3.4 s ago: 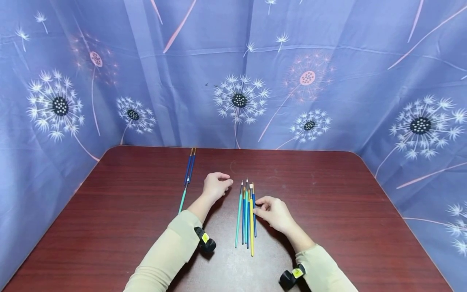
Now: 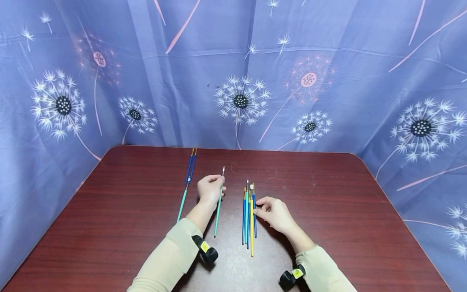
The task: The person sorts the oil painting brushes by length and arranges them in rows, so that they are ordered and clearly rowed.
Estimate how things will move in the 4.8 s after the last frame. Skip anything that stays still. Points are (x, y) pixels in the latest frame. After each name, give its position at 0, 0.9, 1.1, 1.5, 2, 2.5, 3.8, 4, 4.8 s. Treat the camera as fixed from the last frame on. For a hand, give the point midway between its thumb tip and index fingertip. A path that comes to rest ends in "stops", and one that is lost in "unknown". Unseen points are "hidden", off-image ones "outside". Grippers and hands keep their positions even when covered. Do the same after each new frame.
teal paintbrush with white tip: (219, 203) (207, 202) (205, 201) (197, 202) (188, 201) (178, 203) (178, 213) stops
left hand: (226, 177) (213, 176) (210, 176) (202, 177) (193, 178) (185, 181) (185, 191) stops

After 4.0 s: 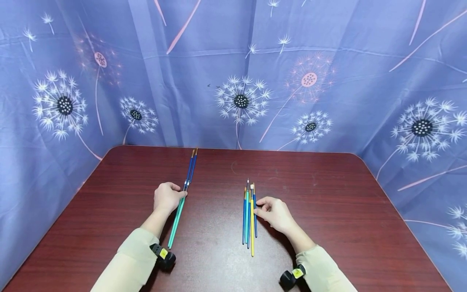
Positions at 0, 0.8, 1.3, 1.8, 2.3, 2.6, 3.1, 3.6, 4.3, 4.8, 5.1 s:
left hand: (186, 191) (187, 191) (186, 197) (187, 197) (188, 193) (193, 189) (205, 187) (219, 190) (237, 193) (245, 194) (247, 195)

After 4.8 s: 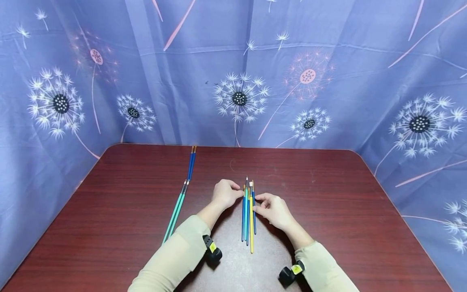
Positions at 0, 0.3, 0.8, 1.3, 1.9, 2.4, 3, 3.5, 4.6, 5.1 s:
blue paintbrush: (243, 213) (243, 213) (239, 212) (230, 211) (233, 211) (233, 206) (231, 205) (228, 201) (218, 191) (203, 186)
left hand: (244, 191) (246, 192) (245, 192) (242, 191) (244, 187) (243, 187) (242, 185) (234, 181) (221, 171) (208, 168)

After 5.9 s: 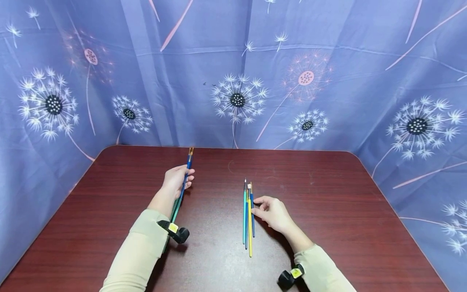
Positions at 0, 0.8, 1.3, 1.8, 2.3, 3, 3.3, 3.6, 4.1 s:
blue paintbrush: (186, 175) (177, 169) (178, 166) (180, 163) (182, 163) (186, 165) stops
left hand: (190, 167) (179, 166) (177, 166) (179, 165) (180, 164) (179, 162) (178, 163) (182, 164) (192, 168)

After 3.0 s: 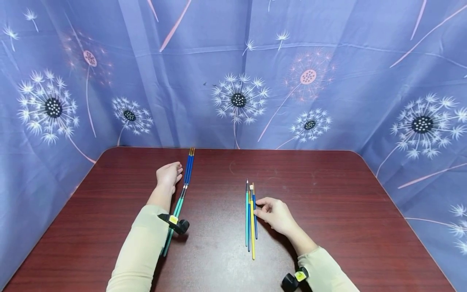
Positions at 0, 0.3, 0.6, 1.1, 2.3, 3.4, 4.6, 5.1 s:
teal paintbrush with fine tip: (246, 213) (246, 213) (246, 213) (246, 213) (246, 213) (246, 213) (244, 213) (235, 210)
left hand: (180, 163) (180, 164) (183, 165) (193, 169) (223, 174) (242, 178) (250, 182) (246, 179)

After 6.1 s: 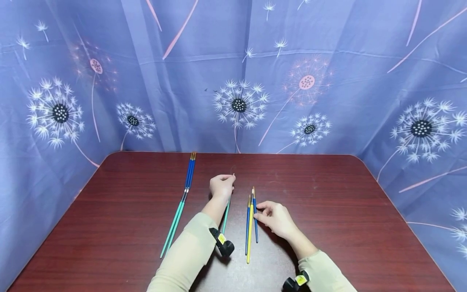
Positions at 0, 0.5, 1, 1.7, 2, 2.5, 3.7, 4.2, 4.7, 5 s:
teal paintbrush with fine tip: (228, 209) (231, 210) (232, 210) (228, 211) (225, 212) (220, 212) (203, 213) (194, 211) (183, 212) (178, 213)
left hand: (237, 177) (234, 177) (232, 178) (226, 178) (224, 178) (218, 177) (200, 177) (191, 177) (180, 179) (177, 179)

